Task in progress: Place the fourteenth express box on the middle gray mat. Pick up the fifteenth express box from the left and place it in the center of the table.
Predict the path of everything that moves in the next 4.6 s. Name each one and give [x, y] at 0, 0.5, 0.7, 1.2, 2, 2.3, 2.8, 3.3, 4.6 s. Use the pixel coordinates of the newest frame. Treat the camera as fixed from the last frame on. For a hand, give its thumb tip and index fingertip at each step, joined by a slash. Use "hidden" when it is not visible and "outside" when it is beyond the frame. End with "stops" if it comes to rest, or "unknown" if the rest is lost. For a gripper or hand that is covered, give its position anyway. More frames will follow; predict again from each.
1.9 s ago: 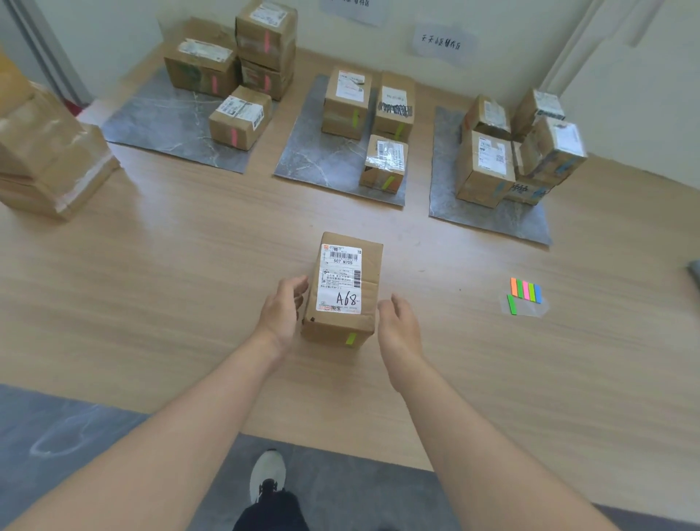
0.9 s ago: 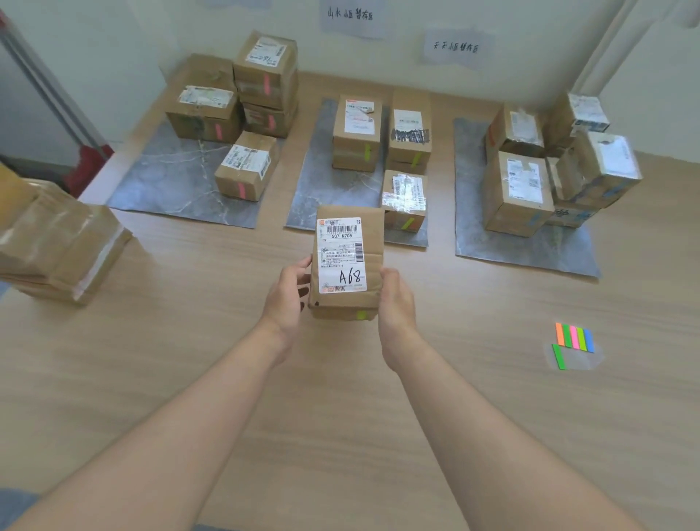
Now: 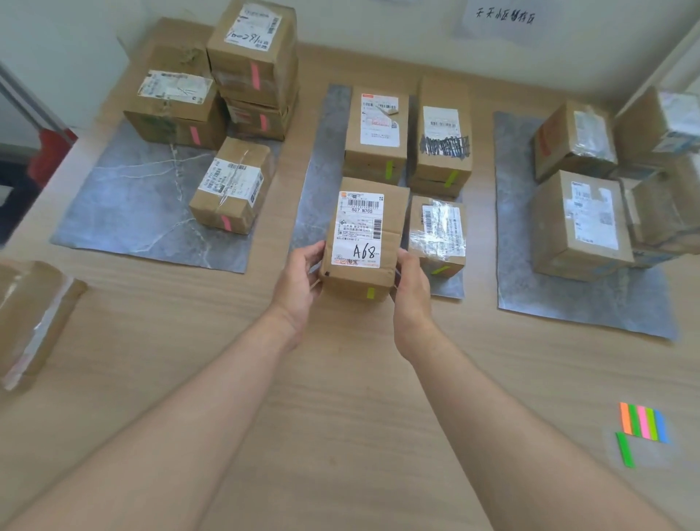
left hand: [317, 251]/[336, 242] [312, 234]/[325, 227] [302, 231]/[308, 218] [139, 277]/[204, 205] unknown
right hand: [395, 249]/[377, 246] [412, 240]/[400, 238] [423, 240]/[403, 256] [401, 284]/[369, 254] unknown

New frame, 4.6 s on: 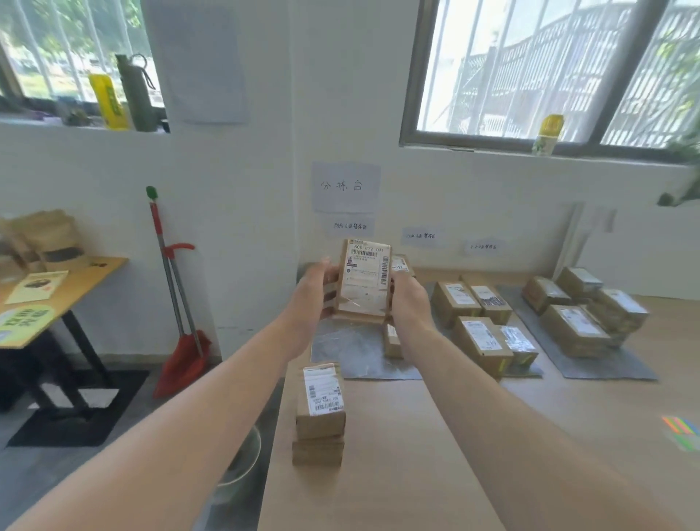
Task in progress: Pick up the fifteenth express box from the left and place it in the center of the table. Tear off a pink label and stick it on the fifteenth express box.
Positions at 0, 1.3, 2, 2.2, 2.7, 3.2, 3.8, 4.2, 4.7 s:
small box with amber tape and a white shipping label: [364, 280] [560, 348] [588, 410] [581, 429] [573, 468] [575, 477] stops
left hand: [325, 261]/[351, 272] [555, 323]/[561, 337] [587, 388]/[591, 398] [579, 405]/[584, 415] [559, 438]/[564, 452] [552, 436]/[556, 453] [598, 401]/[603, 411] [654, 409]/[659, 422] [698, 406]/outside
right hand: [393, 277]/[374, 285] [624, 346]/[593, 355] [635, 402]/[616, 414] [625, 422]/[614, 437] [607, 459]/[594, 465] [612, 468]/[600, 482] [657, 456]/[644, 468] outside/[695, 468] outside

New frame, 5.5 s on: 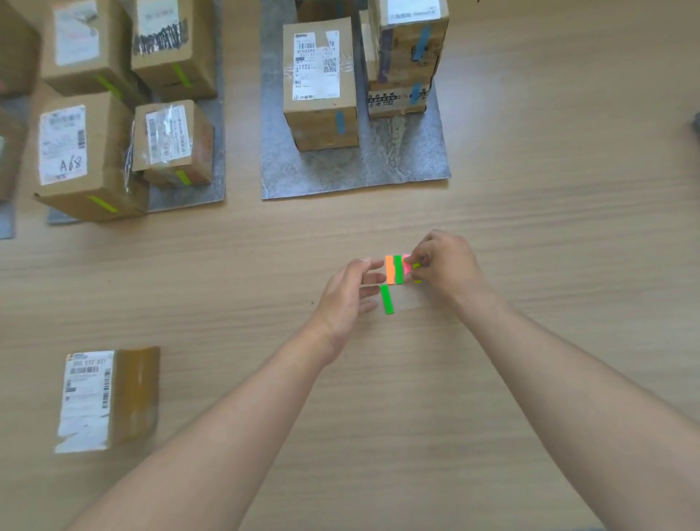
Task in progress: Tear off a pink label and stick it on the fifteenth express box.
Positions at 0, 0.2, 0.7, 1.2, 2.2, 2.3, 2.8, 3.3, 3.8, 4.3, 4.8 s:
pink sticky tab: [407, 267] [407, 267] [407, 271] [407, 269] [359, 254] [344, 264] [182, 356] [20, 472] [83, 478] [87, 473] [91, 461]
left hand: [366, 263]/[387, 266] [385, 279]/[393, 279] [397, 308]/[399, 282] [394, 312]/[396, 284] [358, 249]/[354, 256] [344, 263]/[335, 266] [175, 357]/[173, 359] outside/[13, 469] [80, 480]/[72, 480] [83, 469]/[79, 477] [87, 464]/[79, 475]
right hand: [407, 281]/[407, 263] [407, 270]/[407, 264] [408, 272]/[408, 265] [411, 263]/[409, 261] [382, 265]/[376, 255] [363, 276]/[356, 270] [234, 359]/[208, 331] [113, 468]/[69, 432] [109, 472]/[81, 437] [99, 470]/[77, 439] [97, 470]/[72, 442]

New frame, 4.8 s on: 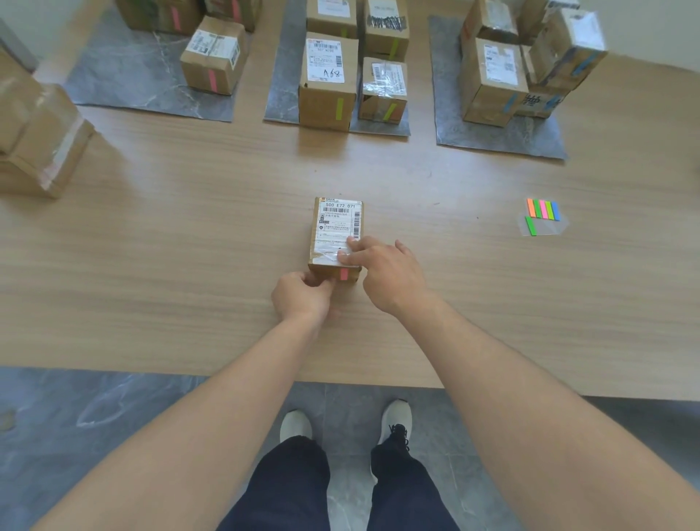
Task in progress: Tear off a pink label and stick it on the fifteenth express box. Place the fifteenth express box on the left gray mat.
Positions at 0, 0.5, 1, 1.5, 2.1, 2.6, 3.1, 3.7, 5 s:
small box with amber tape and a white shipping label: [337, 239] [338, 237] [315, 185] [274, 91] [167, 43] [184, 15] [203, 16] [206, 20] [206, 20]
pink sticky tab: [343, 274] [346, 273] [321, 222] [289, 127] [163, 69] [171, 40] [197, 32] [203, 39] [203, 39]
left hand: [337, 277]/[329, 284] [297, 242]/[324, 238] [259, 172]/[288, 179] [201, 51]/[242, 65] outside outside outside outside unknown
right hand: [374, 266]/[337, 252] [367, 274]/[359, 242] [349, 189]/[329, 203] [317, 82]/[301, 103] [183, 35]/[177, 44] [179, 10]/[179, 11] [198, 1]/[197, 0] outside unknown

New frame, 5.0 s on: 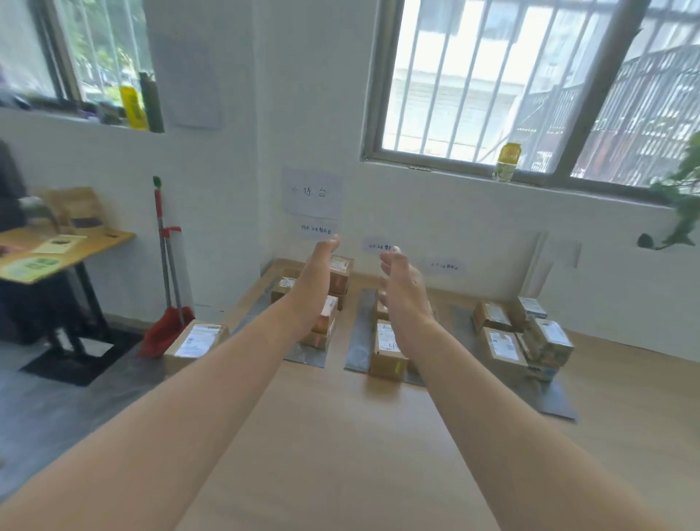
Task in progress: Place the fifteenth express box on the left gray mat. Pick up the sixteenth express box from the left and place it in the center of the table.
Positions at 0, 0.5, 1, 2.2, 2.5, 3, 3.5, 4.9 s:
creased cardboard box with a white shipping label: [197, 346] [197, 346] [197, 346] [219, 329] [261, 329] [349, 368] [392, 400] [405, 450]
left hand: [338, 240]/[345, 238] [218, 254]/[241, 253] [155, 264]/[174, 272] [181, 297]/[196, 308] [226, 297]/[243, 312] [317, 330]/[332, 352] [366, 360]/[374, 380] [400, 383]/[400, 395]
right hand: [393, 251]/[379, 258] [278, 262]/[259, 272] [212, 284]/[205, 293] [225, 316]/[218, 324] [270, 322]/[261, 328] [372, 368]/[357, 372] [423, 402]/[408, 403] [454, 418]/[445, 427]

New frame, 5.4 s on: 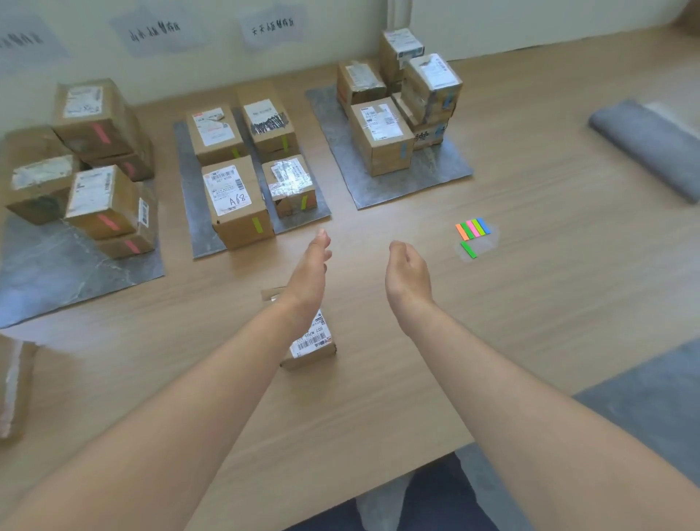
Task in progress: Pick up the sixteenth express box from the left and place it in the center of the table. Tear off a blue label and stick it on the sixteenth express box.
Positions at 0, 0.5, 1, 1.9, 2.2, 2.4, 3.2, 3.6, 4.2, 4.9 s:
blue sticky tab: [483, 227] [483, 227] [483, 227] [483, 227] [483, 224] [485, 233] [488, 219] [483, 192] [412, 240] [324, 353]
left hand: [322, 231]/[331, 237] [431, 208]/[432, 218] [477, 200]/[474, 210] [491, 231]/[479, 233] [485, 246]/[483, 232] [484, 246]/[481, 234] [499, 241]/[489, 231] [471, 200]/[472, 206] [412, 239]/[408, 242] [317, 353]/[319, 351]
right hand: [396, 246]/[388, 260] [475, 219]/[461, 227] [504, 222]/[495, 216] [487, 233]/[484, 225] [486, 234]/[486, 226] [486, 227]/[483, 225] [495, 214]/[493, 209] [492, 199]/[499, 190] [441, 236]/[433, 218] [364, 340]/[324, 327]

